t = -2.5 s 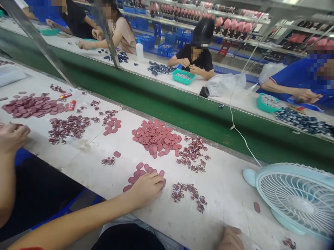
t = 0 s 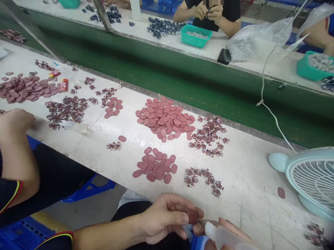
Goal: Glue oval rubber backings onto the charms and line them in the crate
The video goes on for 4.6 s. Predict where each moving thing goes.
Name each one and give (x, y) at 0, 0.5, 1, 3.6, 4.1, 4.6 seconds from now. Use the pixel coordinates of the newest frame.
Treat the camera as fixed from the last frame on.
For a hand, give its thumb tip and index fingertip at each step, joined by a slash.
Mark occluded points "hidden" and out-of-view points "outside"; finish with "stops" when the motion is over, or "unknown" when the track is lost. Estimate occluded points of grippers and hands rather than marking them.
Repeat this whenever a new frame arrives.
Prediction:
maroon oval rubber backing: (193, 217) (194, 217) (191, 212) (196, 218) stops
left hand: (190, 220)/(196, 208) (191, 219)/(195, 208) (189, 213)/(192, 203) (195, 221)/(190, 217) (197, 229)/(193, 227) (196, 228)/(194, 229)

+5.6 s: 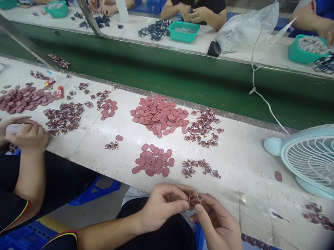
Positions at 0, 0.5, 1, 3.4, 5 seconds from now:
maroon oval rubber backing: (191, 199) (208, 225) (219, 241) hidden hidden
maroon and silver ring charm: (198, 199) (212, 228) (221, 246) hidden hidden
maroon oval rubber backing: hidden hidden (177, 175) (195, 208) (183, 191)
left hand: (191, 209)/(190, 205) (173, 165)/(174, 166) (185, 183)/(185, 180) (193, 211)/(200, 200) (181, 191)/(188, 186)

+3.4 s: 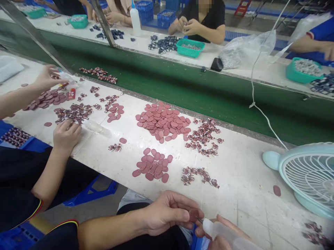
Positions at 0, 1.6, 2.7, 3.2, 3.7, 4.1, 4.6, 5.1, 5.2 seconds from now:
maroon oval rubber backing: (193, 215) (182, 197) (188, 209) (189, 210) (189, 208) (190, 209) (217, 242) outside outside
maroon and silver ring charm: hidden hidden hidden hidden (194, 206) (196, 208) (223, 245) outside outside
left hand: (191, 217)/(198, 208) (180, 197)/(187, 192) (186, 214)/(190, 201) (189, 216)/(185, 213) (188, 213)/(186, 213) (190, 213)/(188, 217) (180, 190)/(183, 182) (168, 167)/(172, 165) (169, 167)/(174, 162)

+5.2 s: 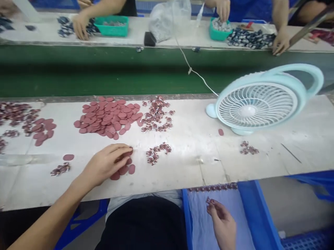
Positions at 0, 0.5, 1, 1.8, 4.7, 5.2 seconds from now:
clear glue bottle with needle tip: (206, 160) (206, 160) (206, 160) (206, 160) hidden (198, 158)
maroon oval rubber backing: (208, 201) (191, 195) (191, 195) (190, 196) hidden hidden
maroon and silver ring charm: (211, 203) (193, 197) (193, 196) (192, 197) hidden hidden
maroon oval rubber backing: (128, 151) (135, 167) (134, 166) (133, 166) (146, 187) (128, 180)
left hand: (128, 158)/(133, 151) (133, 168)/(137, 164) (131, 168)/(135, 162) (134, 164)/(132, 161) (141, 188)/(152, 178) (125, 180)/(133, 173)
right hand: (209, 202)/(210, 201) (190, 197)/(191, 195) (190, 196)/(192, 195) (185, 201)/(186, 200) unknown

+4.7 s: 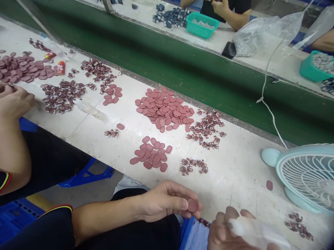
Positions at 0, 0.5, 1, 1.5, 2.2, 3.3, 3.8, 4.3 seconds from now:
maroon oval rubber backing: (192, 206) (170, 182) (168, 181) (176, 192) (181, 194) (216, 240) (187, 228) (189, 226)
maroon and silver ring charm: hidden hidden (183, 177) (183, 194) (186, 193) (219, 246) (188, 232) (190, 230)
left hand: (191, 205)/(197, 198) (169, 181)/(173, 177) (166, 180)/(171, 175) (174, 197)/(174, 187) (180, 197)/(178, 197) (172, 154)/(172, 155) (180, 160)/(179, 154) (186, 169)/(183, 163)

